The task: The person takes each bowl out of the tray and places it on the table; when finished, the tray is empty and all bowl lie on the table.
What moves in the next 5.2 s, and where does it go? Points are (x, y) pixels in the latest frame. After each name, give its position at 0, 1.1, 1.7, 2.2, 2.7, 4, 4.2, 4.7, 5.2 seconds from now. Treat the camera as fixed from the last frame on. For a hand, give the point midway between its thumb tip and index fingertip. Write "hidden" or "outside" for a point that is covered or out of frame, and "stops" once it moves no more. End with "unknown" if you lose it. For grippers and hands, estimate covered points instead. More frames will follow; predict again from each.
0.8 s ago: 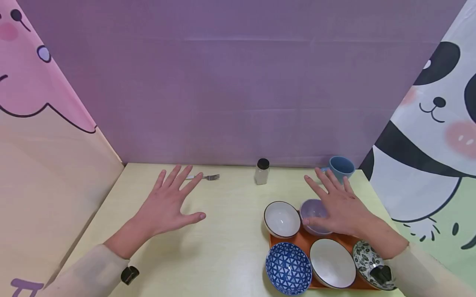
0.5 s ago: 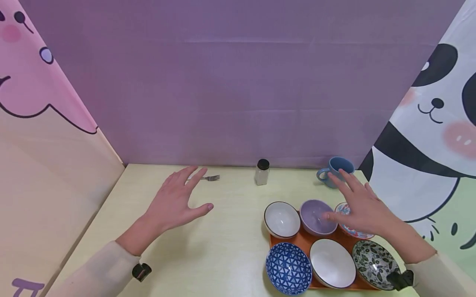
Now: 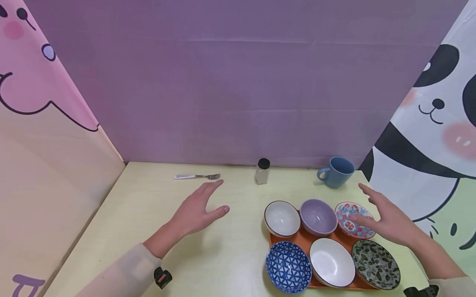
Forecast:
small white bowl with dark rim: (283, 219) (283, 219) (283, 219) (282, 219) (282, 219) (249, 209) (245, 210) (240, 211) (236, 209)
purple bowl: (318, 217) (318, 217) (318, 217) (318, 217) (317, 217) (300, 217) (300, 218) (295, 215) (294, 215)
red and blue floral bowl: (356, 220) (356, 220) (356, 220) (356, 220) (355, 220) (339, 222) (338, 222) (333, 219) (332, 220)
left hand: (219, 193) (254, 208) (263, 211) (262, 211) (260, 211) (227, 204) (225, 205) (220, 206) (216, 203)
right hand: (345, 198) (364, 224) (364, 229) (365, 230) (365, 228) (345, 223) (346, 221) (344, 219) (342, 221)

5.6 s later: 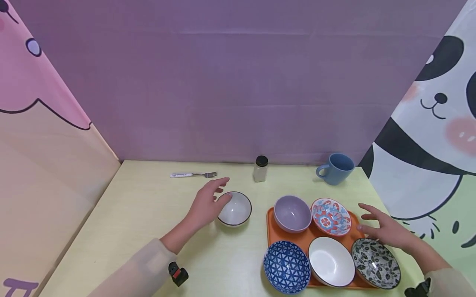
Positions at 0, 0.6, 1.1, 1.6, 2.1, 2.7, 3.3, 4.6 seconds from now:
purple bowl: (292, 214) (292, 214) (292, 214) (293, 214) (293, 215) (294, 215) (294, 217) (284, 206)
left hand: (224, 186) (268, 195) (271, 206) (272, 205) (273, 205) (272, 206) (272, 206) (261, 195)

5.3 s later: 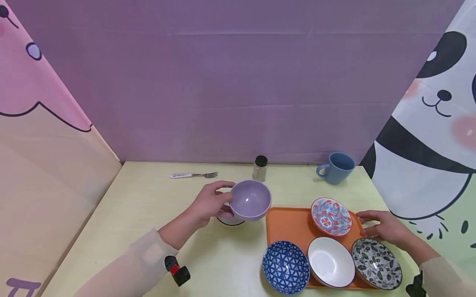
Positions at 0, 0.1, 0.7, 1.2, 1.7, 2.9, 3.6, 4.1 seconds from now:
purple bowl: (250, 200) (244, 199) (211, 197) (189, 204) (188, 209) stops
left hand: (227, 192) (221, 191) (189, 191) (167, 199) (166, 205) (168, 209) (172, 189) (208, 177)

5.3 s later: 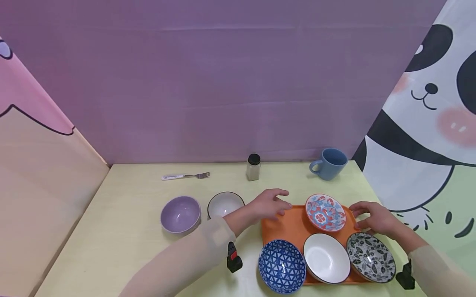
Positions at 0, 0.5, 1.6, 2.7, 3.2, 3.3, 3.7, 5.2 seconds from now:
red and blue floral bowl: (326, 213) (326, 213) (326, 213) (327, 215) (325, 215) (324, 213) (322, 210) (244, 204)
left hand: (282, 199) (293, 201) (304, 212) (303, 207) (299, 205) (299, 204) (295, 201) (219, 195)

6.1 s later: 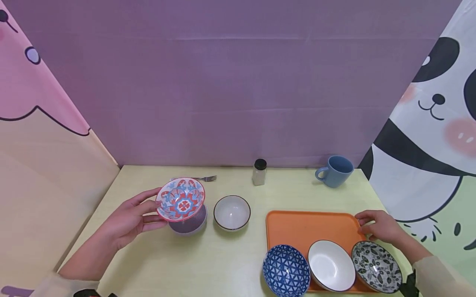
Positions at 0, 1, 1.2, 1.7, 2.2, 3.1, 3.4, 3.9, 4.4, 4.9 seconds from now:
red and blue floral bowl: (181, 200) (143, 209) (141, 215) (140, 225) stops
left hand: (159, 195) (121, 209) (120, 215) (118, 224) (119, 222) (107, 200) (125, 197) (173, 206) (211, 219) (237, 235)

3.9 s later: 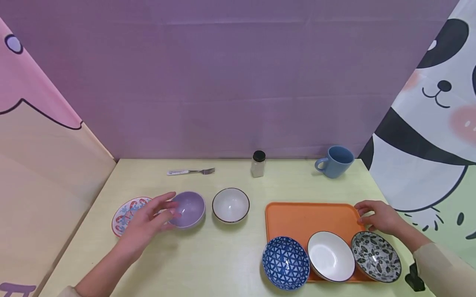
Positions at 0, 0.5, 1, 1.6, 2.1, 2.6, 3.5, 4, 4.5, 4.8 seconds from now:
blue triangle-patterned bowl: (286, 263) (286, 263) (286, 263) (286, 263) (286, 263) (286, 264) (285, 264) (286, 263) (282, 255) (276, 253)
left hand: (170, 201) (210, 214) (236, 229) (253, 242) (261, 247) (264, 251) (263, 250) (262, 248) (258, 240) (252, 238)

